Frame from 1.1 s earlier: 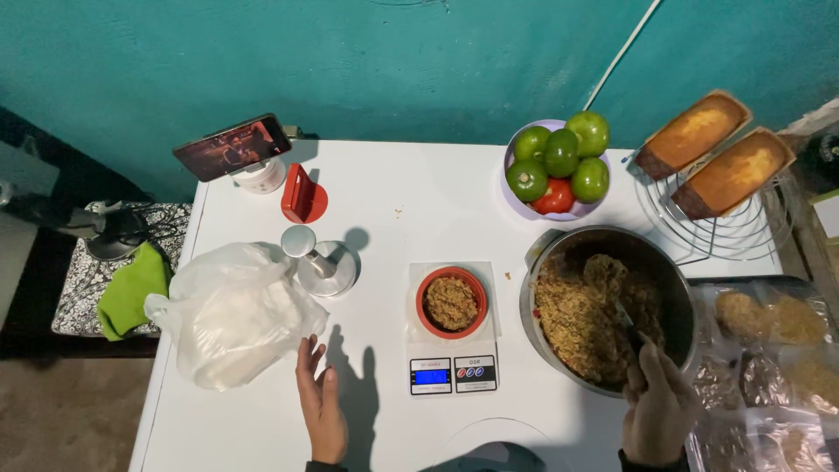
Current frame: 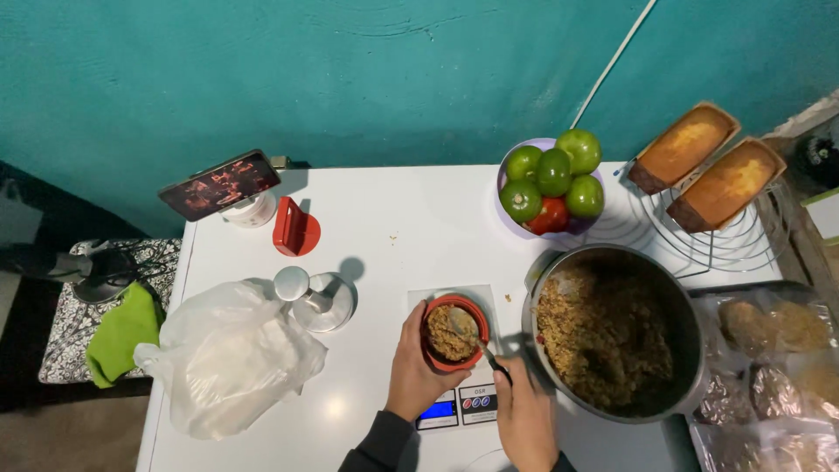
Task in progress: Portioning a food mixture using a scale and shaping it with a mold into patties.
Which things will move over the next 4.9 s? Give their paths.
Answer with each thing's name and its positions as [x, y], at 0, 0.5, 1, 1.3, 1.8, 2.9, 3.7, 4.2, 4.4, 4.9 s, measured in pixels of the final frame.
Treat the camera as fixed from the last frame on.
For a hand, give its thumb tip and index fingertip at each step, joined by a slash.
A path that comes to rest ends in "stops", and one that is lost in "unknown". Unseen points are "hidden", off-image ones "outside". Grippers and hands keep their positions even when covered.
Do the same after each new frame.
metal spoon with dark handle: [480, 345] [472, 349] [460, 309] [464, 306] [484, 343] [487, 320] [491, 344] [487, 352] [481, 357] [486, 342]
right hand: [500, 374]/[501, 362] [495, 360]/[491, 350] [459, 305]/[468, 307] [479, 306]/[476, 301] [495, 383]/[500, 367] [494, 309]/[487, 314] [516, 370]/[510, 353] [511, 373]/[505, 353] [515, 366]/[501, 349] [513, 374]/[507, 351]

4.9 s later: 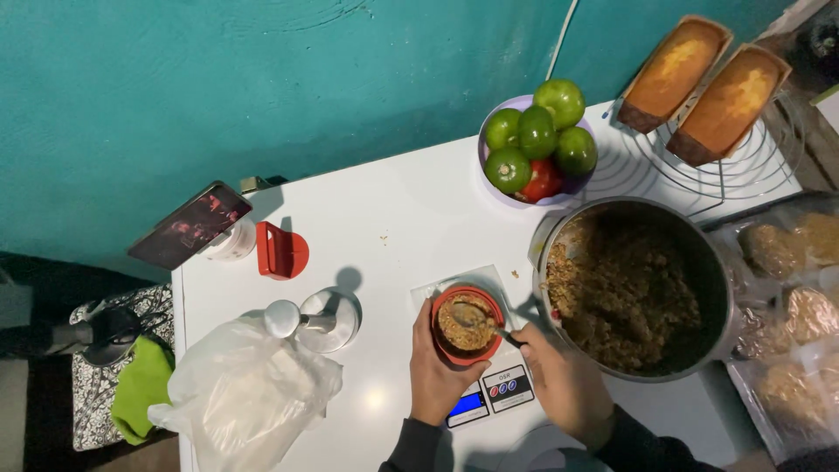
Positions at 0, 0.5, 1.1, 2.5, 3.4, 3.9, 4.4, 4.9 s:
metal spoon with dark handle: [496, 329] [499, 308] [477, 298] [499, 319] [499, 335] [496, 340] [499, 319] [490, 353]
right hand: [530, 357]/[519, 335] [537, 296]/[508, 296] [512, 305]/[493, 293] [542, 338]/[518, 319] [539, 380]/[522, 342] [532, 349]/[508, 330] [529, 349]/[523, 325] [523, 396]/[522, 370]

